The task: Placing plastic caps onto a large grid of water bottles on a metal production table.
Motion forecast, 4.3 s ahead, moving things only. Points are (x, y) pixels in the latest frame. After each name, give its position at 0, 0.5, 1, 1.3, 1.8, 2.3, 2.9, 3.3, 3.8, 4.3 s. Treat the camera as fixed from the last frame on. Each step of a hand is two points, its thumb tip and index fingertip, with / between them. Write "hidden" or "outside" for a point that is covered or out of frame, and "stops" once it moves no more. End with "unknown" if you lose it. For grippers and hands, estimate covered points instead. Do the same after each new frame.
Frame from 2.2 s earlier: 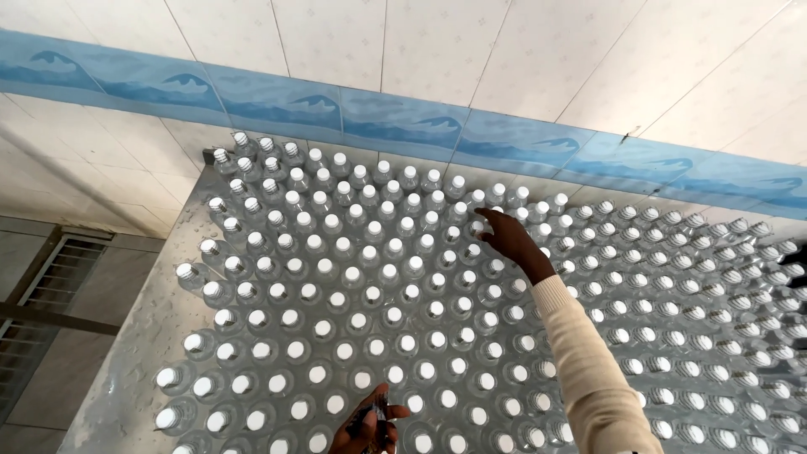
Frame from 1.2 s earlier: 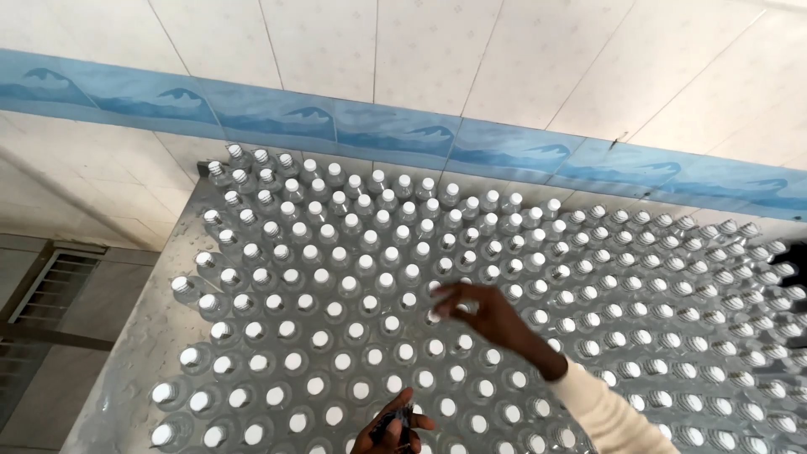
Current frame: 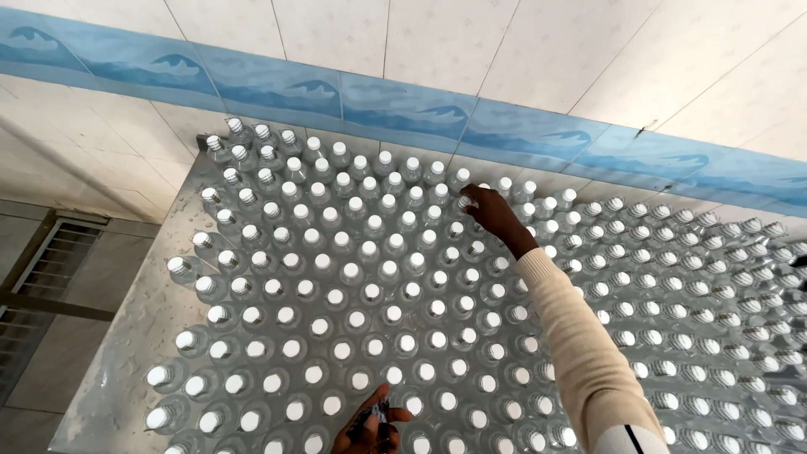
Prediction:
bunch of clear printed plastic cap seals: (372, 419) (378, 416) (424, 416) (430, 416) (401, 411) (397, 412) (424, 400) (449, 413) (438, 405) (427, 410)
clear plastic cap seal: hidden hidden hidden hidden (505, 193) (504, 208) (511, 208) stops
clear plastic cap seal: hidden hidden hidden hidden hidden hidden hidden hidden (532, 270) (555, 250)
left hand: (370, 414)/(383, 389) (375, 411)/(388, 386) (432, 409)/(450, 385) (438, 410)/(454, 384) (402, 405)/(412, 382) (399, 407)/(408, 383) (425, 398)/(434, 370) (461, 409)/(474, 392) (441, 405)/(451, 382) (431, 408)/(438, 387)
right hand: (463, 207)/(460, 191) (467, 212)/(459, 190) (445, 418)/(434, 396) (457, 401)/(447, 386) (503, 198)/(499, 187) (501, 211)/(507, 200) (472, 319)/(468, 295) (476, 399)/(472, 389) (531, 278)/(527, 266) (551, 252)/(553, 243)

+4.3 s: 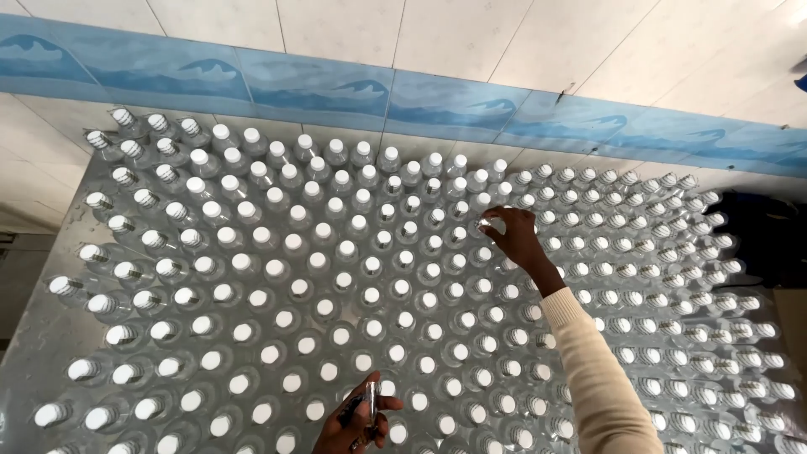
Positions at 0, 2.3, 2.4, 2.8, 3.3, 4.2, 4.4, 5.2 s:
bunch of clear printed plastic cap seals: (362, 404) hidden hidden hidden hidden (438, 423) (461, 432) (433, 418)
clear plastic cap seal: hidden (512, 180) (507, 181) (515, 188) (509, 192) (540, 198) (540, 198) hidden
right hand: (481, 226)/(483, 216) (506, 173)/(501, 168) (502, 175)/(496, 169) (514, 189)/(506, 182) (507, 198)/(497, 177) (500, 315)/(486, 296) (499, 434)/(479, 417) (484, 282)/(475, 276)

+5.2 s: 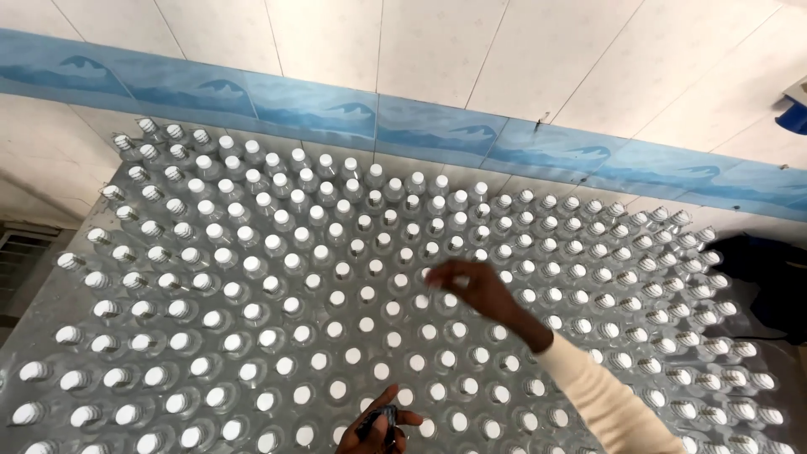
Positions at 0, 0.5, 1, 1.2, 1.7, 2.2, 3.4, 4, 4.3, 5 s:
bunch of clear printed plastic cap seals: (381, 420) (359, 430) (362, 425) (367, 421) (401, 413) (393, 392) (363, 409) (378, 402) (405, 404) (390, 417)
clear plastic cap seal: (430, 282) (460, 213) (461, 216) hidden hidden hidden hidden hidden hidden hidden
clear plastic cap seal: hidden hidden hidden hidden hidden (420, 329) (482, 185) (477, 184) stops
left hand: (384, 417)/(394, 390) (358, 425)/(369, 398) (364, 420)/(373, 396) (370, 414)/(378, 389) (406, 406)/(425, 384) (395, 389)/(407, 367) (363, 403)/(371, 383) (377, 397)/(387, 376) (406, 399)/(418, 380) (391, 415)/(407, 385)
right hand: (436, 287)/(428, 280) (461, 208)/(455, 204) (459, 224)/(459, 208) (442, 251)/(437, 230) (418, 398)/(406, 388) (428, 324)/(417, 317) (481, 189)/(484, 186) (465, 220)/(459, 205) (413, 401)/(398, 381) (416, 364)/(407, 352)

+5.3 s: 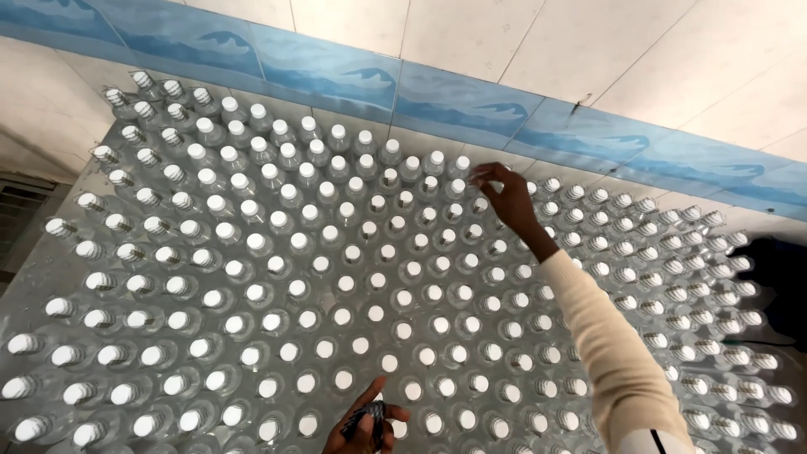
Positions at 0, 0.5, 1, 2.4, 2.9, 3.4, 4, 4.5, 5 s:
bunch of clear printed plastic cap seals: (367, 419) (355, 418) (355, 414) (340, 431) (296, 430) (313, 422) (357, 402) (369, 401) (328, 410)
clear plastic cap seal: hidden hidden hidden (412, 318) (450, 174) (457, 187) hidden hidden hidden
clear plastic cap seal: hidden hidden hidden hidden hidden hidden hidden (385, 356) (456, 149)
left hand: (368, 412)/(379, 382) (357, 412)/(367, 383) (357, 409)/(367, 379) (340, 431)/(360, 397) (303, 424)/(326, 395) (311, 417)/(325, 386) (358, 396)/(373, 368) (371, 397)/(388, 366) (329, 407)/(343, 380)
right hand: (473, 186)/(471, 177) (479, 172)/(478, 168) (483, 189)/(485, 168) (417, 317)/(406, 310) (454, 169)/(445, 162) (451, 191)/(460, 186) (365, 401)/(352, 375) (394, 358)/(388, 342) (462, 145)/(458, 137)

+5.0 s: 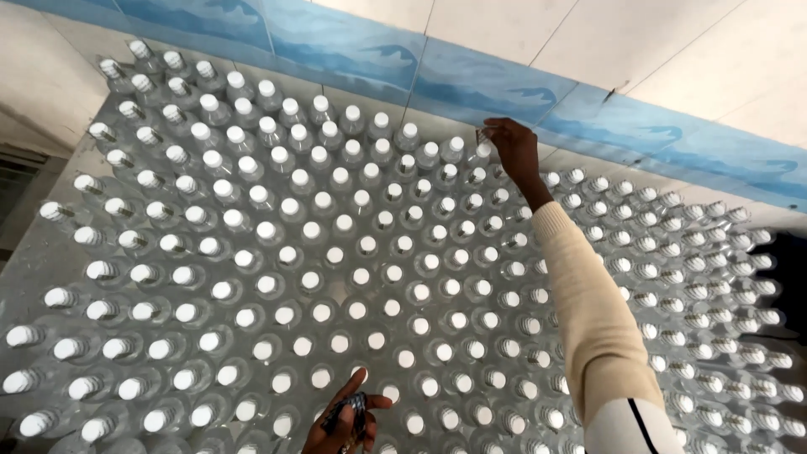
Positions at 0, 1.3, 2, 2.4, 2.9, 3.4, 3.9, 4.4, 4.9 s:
bunch of clear printed plastic cap seals: (347, 409) (387, 415) (365, 408) (337, 418) (345, 409) (344, 414) (371, 419) (349, 418) (326, 436)
clear plastic cap seal: (482, 137) (495, 159) hidden hidden hidden hidden hidden hidden hidden
clear plastic cap seal: hidden hidden (444, 192) (455, 139) (458, 144) (456, 145) (448, 155) (448, 155) hidden
clear plastic cap seal: hidden hidden hidden hidden hidden hidden hidden (405, 219) (431, 149)
left hand: (348, 407)/(360, 377) (394, 411)/(412, 370) (367, 407)/(380, 375) (335, 415)/(347, 385) (343, 406)/(356, 377) (345, 412)/(359, 379) (377, 414)/(394, 378) (351, 417)/(365, 377) (324, 431)/(338, 396)
right hand: (488, 133)/(484, 124) (406, 422)/(394, 404) (447, 188)/(443, 180) (460, 131)/(455, 126) (455, 153)/(462, 123) (454, 158)/(452, 128) (384, 419)/(365, 406) (412, 223)/(400, 213) (432, 145)/(425, 139)

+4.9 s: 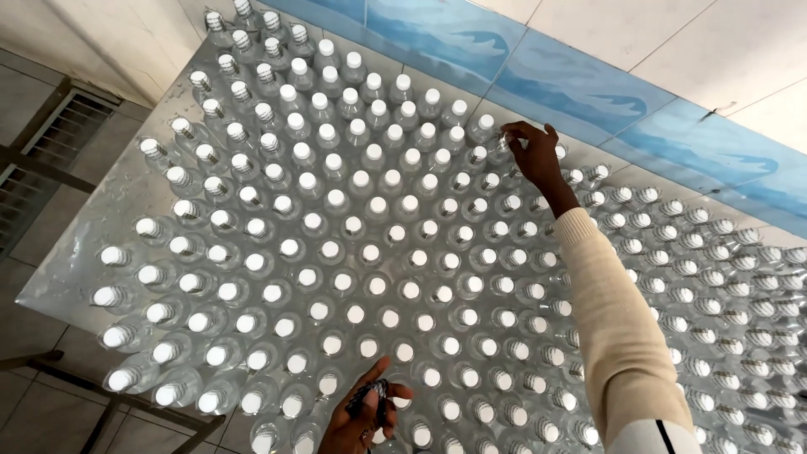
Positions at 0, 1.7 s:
right hand: (509, 136)/(503, 130) (434, 304)/(421, 288)

